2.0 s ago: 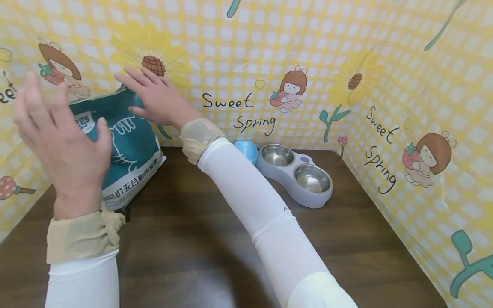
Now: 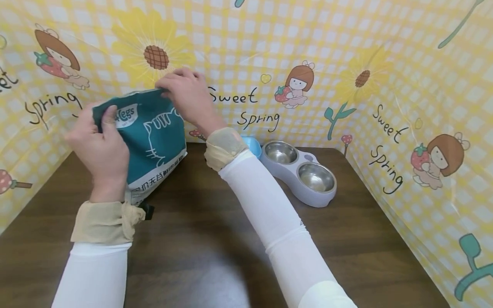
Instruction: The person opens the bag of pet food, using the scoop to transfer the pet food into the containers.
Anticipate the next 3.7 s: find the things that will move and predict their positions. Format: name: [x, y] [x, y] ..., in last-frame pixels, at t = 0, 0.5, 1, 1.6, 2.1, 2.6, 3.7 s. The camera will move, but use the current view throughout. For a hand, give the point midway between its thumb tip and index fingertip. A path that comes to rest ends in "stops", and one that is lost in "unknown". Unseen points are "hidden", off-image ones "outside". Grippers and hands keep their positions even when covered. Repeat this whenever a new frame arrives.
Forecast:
left hand: [109, 100] [118, 97] [117, 93] [134, 100] [144, 108] [147, 112] [152, 93]
right hand: [152, 93] [158, 92] [162, 98] [166, 104] [177, 103] [176, 109] [171, 109]

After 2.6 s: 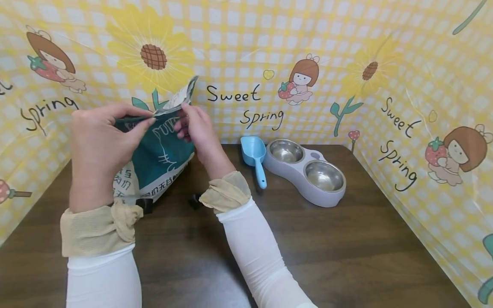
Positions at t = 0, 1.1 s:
left hand: [144, 113] [149, 93]

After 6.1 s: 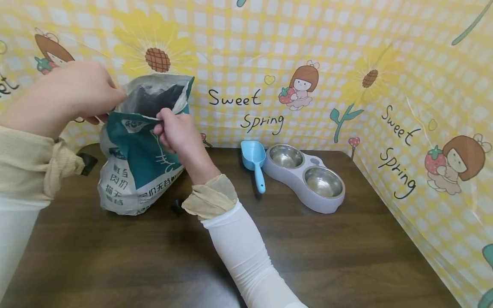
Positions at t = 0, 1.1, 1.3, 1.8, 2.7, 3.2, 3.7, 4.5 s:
teal and white pet food bag: [142, 152] [161, 149] [169, 153] [192, 158] [182, 156] [184, 157] [192, 163] [187, 166]
left hand: [109, 106] [123, 108] [142, 119] [180, 116] [164, 107] [165, 110] [186, 120] [187, 116]
right hand: [153, 124] [192, 135] [207, 143] [226, 143] [210, 139] [223, 134] [218, 143] [201, 153]

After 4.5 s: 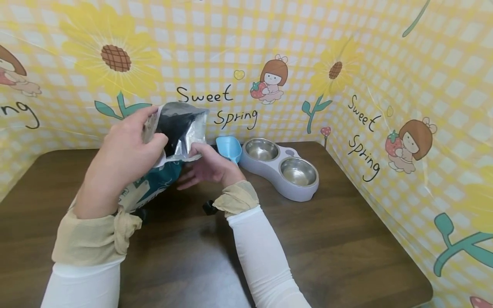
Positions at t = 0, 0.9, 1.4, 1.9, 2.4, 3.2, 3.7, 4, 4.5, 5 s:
teal and white pet food bag: [158, 169] [110, 167] [103, 174] [114, 173] [118, 173] [117, 173] [116, 175] [112, 177] stops
left hand: [152, 117] [120, 121] [132, 128] [106, 121] [118, 124] [118, 126] [103, 133] [95, 135] stops
right hand: [174, 154] [147, 156] [162, 171] [164, 176] [169, 175] [223, 151] [213, 169] [229, 167] [234, 174] [229, 176]

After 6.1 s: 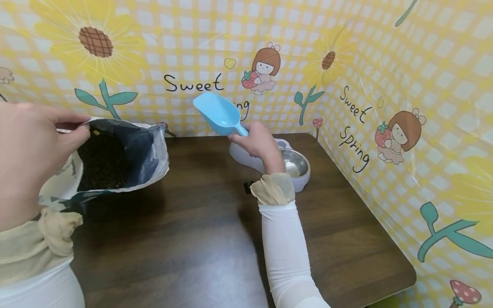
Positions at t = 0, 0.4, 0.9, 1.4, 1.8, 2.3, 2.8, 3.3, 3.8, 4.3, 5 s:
light blue plastic scoop: [221, 116] [218, 98] [210, 109] [198, 137] [187, 144] [167, 150] [151, 149] [131, 150] [121, 165] [119, 170] [118, 171]
left hand: [77, 122] [82, 119] [88, 120] [87, 119] [89, 120] [90, 122] [91, 123] [92, 122] [93, 125] [96, 128] [96, 127]
right hand: [229, 139] [232, 129] [236, 139] [235, 157] [218, 161] [194, 163] [168, 164] [141, 165] [133, 174] [128, 180] [127, 175]

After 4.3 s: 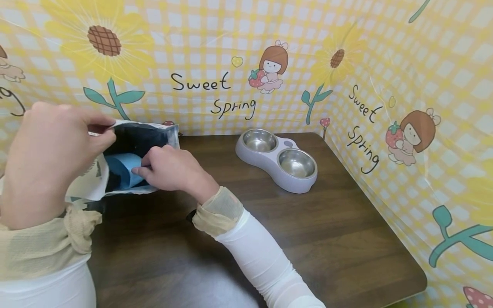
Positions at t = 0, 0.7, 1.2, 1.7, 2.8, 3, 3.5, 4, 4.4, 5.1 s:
light blue plastic scoop: [127, 169] [125, 170] [124, 171] [123, 172] [134, 156] [139, 155] [146, 155] [153, 153] [161, 151] [192, 146]
right hand: [135, 179] [135, 174] [134, 174] [135, 173] [160, 156] [167, 155] [177, 154] [191, 151] [198, 149] [224, 144]

